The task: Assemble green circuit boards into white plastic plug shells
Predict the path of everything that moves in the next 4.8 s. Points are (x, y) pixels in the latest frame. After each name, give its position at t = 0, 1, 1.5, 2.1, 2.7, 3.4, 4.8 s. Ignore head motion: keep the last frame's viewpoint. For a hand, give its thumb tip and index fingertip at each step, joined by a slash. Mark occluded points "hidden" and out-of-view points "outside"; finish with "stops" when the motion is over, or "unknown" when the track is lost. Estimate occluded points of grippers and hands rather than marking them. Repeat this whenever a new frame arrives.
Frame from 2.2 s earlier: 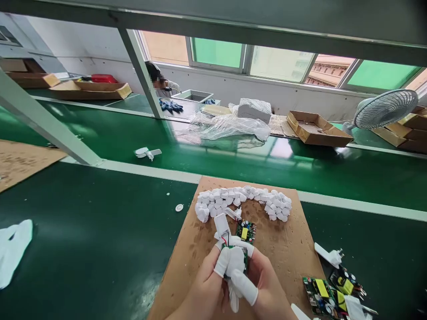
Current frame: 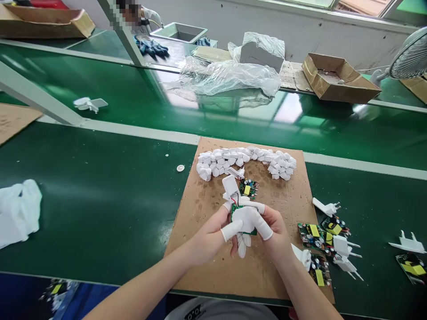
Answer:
green circuit board with white plug: (244, 219) (240, 210) (235, 204) (235, 201) (238, 212) (241, 219) (244, 229)
white putty pad: hidden hidden hidden (274, 166) (258, 220) (251, 223) (241, 233)
left hand: (245, 217)/(253, 208) (238, 204)/(242, 202) (235, 196)/(237, 193) (231, 192)/(236, 193) (232, 212)/(241, 200) (254, 236)/(247, 214) (238, 225)/(243, 225)
right hand: (242, 217)/(232, 212) (257, 219)/(256, 185) unknown

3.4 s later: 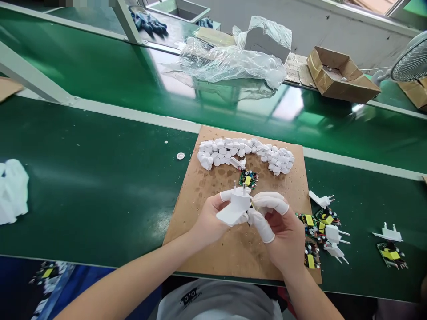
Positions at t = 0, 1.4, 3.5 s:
green circuit board with white plug: (244, 206) (247, 215) (246, 219)
white putty pad: (254, 210) (244, 218) (241, 221)
left hand: (258, 221)/(249, 202) (242, 211)/(245, 212) (239, 206)/(242, 217)
right hand: (251, 211)/(253, 206) (240, 228)/(243, 199) (239, 232)/(236, 214)

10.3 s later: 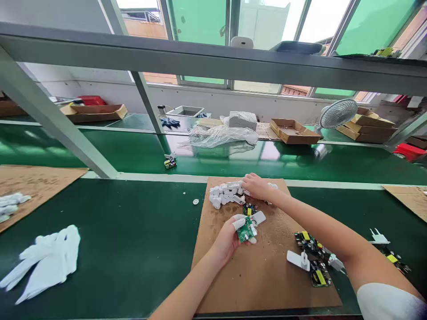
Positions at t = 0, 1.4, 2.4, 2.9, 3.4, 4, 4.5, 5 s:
green circuit board with white plug: (246, 230) (254, 232) (253, 234) (251, 234) (249, 232) (251, 231) (255, 226) (255, 229)
white putty pad: hidden (255, 237) (255, 232) (252, 232) (248, 231) (251, 230) (255, 228) (255, 233)
left hand: (249, 220)/(248, 220) (260, 235)/(259, 225) (257, 228)/(260, 223) (254, 222)/(257, 228) (252, 221)/(254, 228) (248, 218)/(257, 228) (252, 227)/(253, 220) (254, 225)/(258, 224)
right hand: (243, 194)/(243, 189) (256, 235)/(256, 220) (260, 236)/(250, 213) (247, 245)/(248, 221) (255, 246)/(249, 227) (254, 249)/(252, 220) (250, 231)/(250, 220) (251, 231)/(249, 222)

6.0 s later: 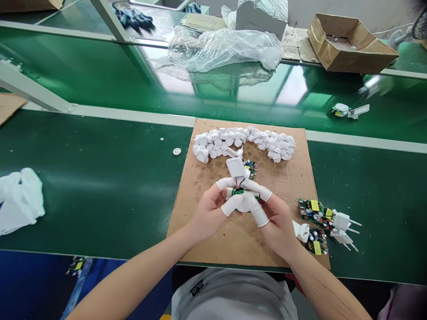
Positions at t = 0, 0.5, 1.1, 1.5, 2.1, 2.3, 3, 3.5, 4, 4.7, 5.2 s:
white putty pad: (245, 203) (242, 199) (241, 195) (246, 196) (246, 197) (245, 200) (248, 198) (247, 204) (248, 203) (244, 201) (244, 198)
left hand: (244, 194)/(244, 186) (245, 191)/(239, 186) (244, 194)/(243, 182) (240, 194)/(243, 183) (239, 193)/(241, 184) (242, 196)/(241, 188) (251, 208)/(246, 189) (241, 198)/(242, 198) (240, 197)/(243, 196) (250, 203)/(242, 191) (237, 194)/(243, 186)
right hand: (248, 199)/(237, 183) (236, 204)/(231, 183) (250, 196)/(236, 177) (238, 201)/(234, 180) (244, 194)/(232, 186) (244, 195)/(233, 193) (243, 198)/(239, 185) (246, 190)/(235, 195) (244, 196)/(241, 193) (249, 190)/(236, 195) (233, 210)/(235, 194)

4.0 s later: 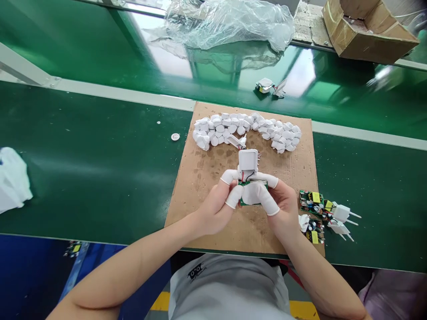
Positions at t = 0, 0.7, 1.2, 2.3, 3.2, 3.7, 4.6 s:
green circuit board with white plug: (253, 192) (249, 190) (248, 188) (248, 189) (248, 191) (242, 193) (244, 174)
white putty pad: (252, 193) (249, 191) (249, 188) (248, 189) (249, 192) (243, 194) hidden
left hand: (244, 187)/(246, 186) (255, 193)/(246, 180) (242, 183)/(246, 176) (250, 200)/(251, 177) (252, 195)/(254, 185) (251, 184)/(250, 182) (235, 164)/(239, 166)
right hand: (250, 186)/(245, 183) (256, 179)/(239, 184) (238, 199)/(238, 183) (252, 192)/(242, 192) (254, 194)/(236, 180) (237, 210)/(228, 179) (264, 132)/(262, 124)

